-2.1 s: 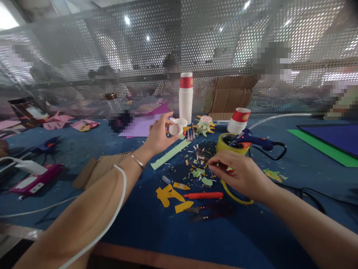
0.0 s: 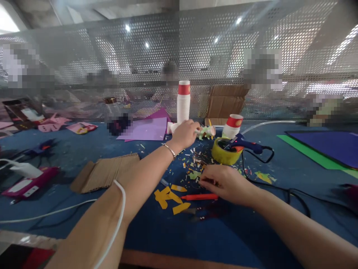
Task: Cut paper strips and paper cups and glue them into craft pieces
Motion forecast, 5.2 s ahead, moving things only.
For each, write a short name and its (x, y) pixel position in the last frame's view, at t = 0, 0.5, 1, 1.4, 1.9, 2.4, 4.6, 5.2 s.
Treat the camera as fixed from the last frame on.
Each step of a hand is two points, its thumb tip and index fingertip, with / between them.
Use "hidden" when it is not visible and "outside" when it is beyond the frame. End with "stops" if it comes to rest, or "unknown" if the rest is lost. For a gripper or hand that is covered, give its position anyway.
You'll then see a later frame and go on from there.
red and white paper cup: hidden (179, 125) (179, 125) (179, 125) (179, 125) (179, 125) (181, 129) (185, 137)
red and white paper cup: hidden hidden hidden hidden hidden (181, 133) (180, 136) (177, 139)
white cut cup piece: (211, 131) (215, 130) (217, 129) (218, 129) (214, 129) (216, 133) stops
left hand: (195, 132)/(199, 131) (217, 134)/(224, 136) (227, 133)/(219, 133) (217, 124)/(216, 120) (212, 129)/(212, 124) (208, 142)/(219, 134) (183, 131)/(177, 130) (189, 145)/(182, 125)
right hand: (202, 181)/(205, 186) (204, 179)/(207, 185) (202, 180)/(204, 185) (202, 180)/(204, 185) (204, 180)/(207, 185) (201, 181)/(204, 185) (202, 179)/(205, 184) (208, 167)/(203, 166)

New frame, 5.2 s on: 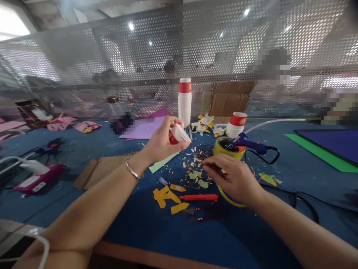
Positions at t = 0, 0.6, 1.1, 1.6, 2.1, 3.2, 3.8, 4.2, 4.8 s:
red and white paper cup: (181, 136) (195, 157) (202, 154) (194, 167) (188, 156) (180, 155) (181, 154) (192, 153) (196, 159)
red and white paper cup: (175, 138) (186, 158) (160, 157) (150, 166) stops
small dark thread snips: (201, 214) (201, 214) (201, 214) (201, 214) (201, 214) (202, 215) (222, 187) (221, 155) (224, 151)
left hand: (188, 144)/(181, 124) (202, 172)/(197, 149) (165, 167)/(169, 146) (190, 182)/(200, 149) (192, 164)/(188, 137) (194, 161)/(174, 144) (192, 162)/(176, 149) (197, 166)/(187, 158) (196, 161)/(193, 157)
right hand: (207, 167)/(203, 166) (208, 168)/(207, 174) (220, 159)/(220, 163) (213, 167)/(213, 173) (215, 168)/(214, 170) (211, 218)/(211, 222) (221, 196)/(222, 195) (211, 162)/(214, 160) (212, 158)/(217, 156)

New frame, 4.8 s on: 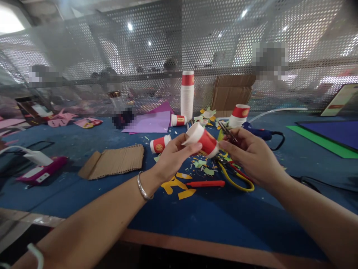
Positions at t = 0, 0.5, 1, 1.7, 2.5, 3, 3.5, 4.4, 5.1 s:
red and white paper cup: (203, 140) (202, 154) (205, 161) (212, 142) (201, 128) (201, 127) (202, 129) (209, 134) (211, 132)
small dark thread snips: (230, 135) (226, 148) (226, 145) (237, 130) (213, 148) (210, 150) (209, 150) (218, 156) (215, 154)
left hand: (203, 144)/(199, 142) (203, 158)/(196, 144) (197, 150)/(187, 156) (203, 154)/(197, 145) (198, 139)/(192, 133) (201, 143)/(189, 132) (202, 145)/(189, 134) (209, 149)/(195, 136) (209, 150)/(198, 133)
right hand: (218, 141)/(223, 141) (211, 150)/(212, 141) (214, 149)/(213, 137) (222, 135)/(228, 143) (214, 145)/(212, 151) (211, 148)/(210, 156) (211, 147)/(214, 159) (212, 143)/(211, 156) (212, 146)/(212, 155)

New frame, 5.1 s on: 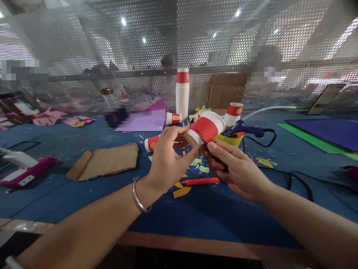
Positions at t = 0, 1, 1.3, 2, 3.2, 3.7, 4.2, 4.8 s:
left hand: (203, 148)/(192, 131) (202, 148)/(193, 131) (198, 150)/(197, 129) (199, 138)/(190, 138) (201, 144)/(190, 138) (201, 150)/(191, 135) (201, 153)/(197, 134) (203, 153)/(198, 135)
right hand: (206, 143)/(206, 153) (205, 144)/(208, 157) (205, 144)/(209, 157) (205, 146)/(207, 157) (204, 146)/(208, 159) (206, 148)/(212, 161) stops

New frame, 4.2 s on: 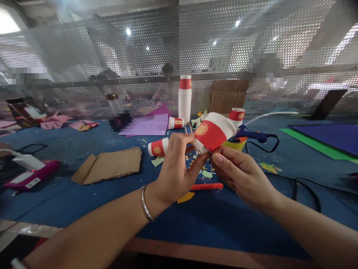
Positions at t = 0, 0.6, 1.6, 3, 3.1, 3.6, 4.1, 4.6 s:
left hand: (206, 158)/(202, 139) (208, 158)/(202, 140) (204, 148)/(199, 136) (204, 146)/(198, 140) (202, 144)/(197, 138) (207, 148)/(199, 140) stops
right hand: (213, 153)/(215, 167) (213, 153)/(217, 168) (211, 153)/(209, 163) (211, 153)/(212, 164) (210, 152)/(211, 164) (211, 149)/(218, 168) stops

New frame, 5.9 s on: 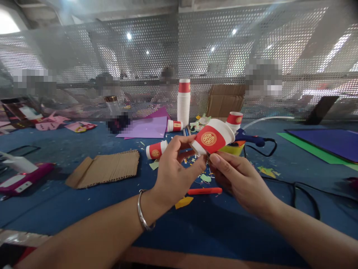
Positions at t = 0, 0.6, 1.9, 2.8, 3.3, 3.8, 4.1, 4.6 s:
left hand: (209, 158)/(199, 140) (212, 157)/(200, 140) (207, 161)/(200, 144) (209, 155)/(199, 147) (210, 159)/(199, 140) (209, 155)/(198, 143) (209, 163)/(204, 146) (208, 149)/(197, 143)

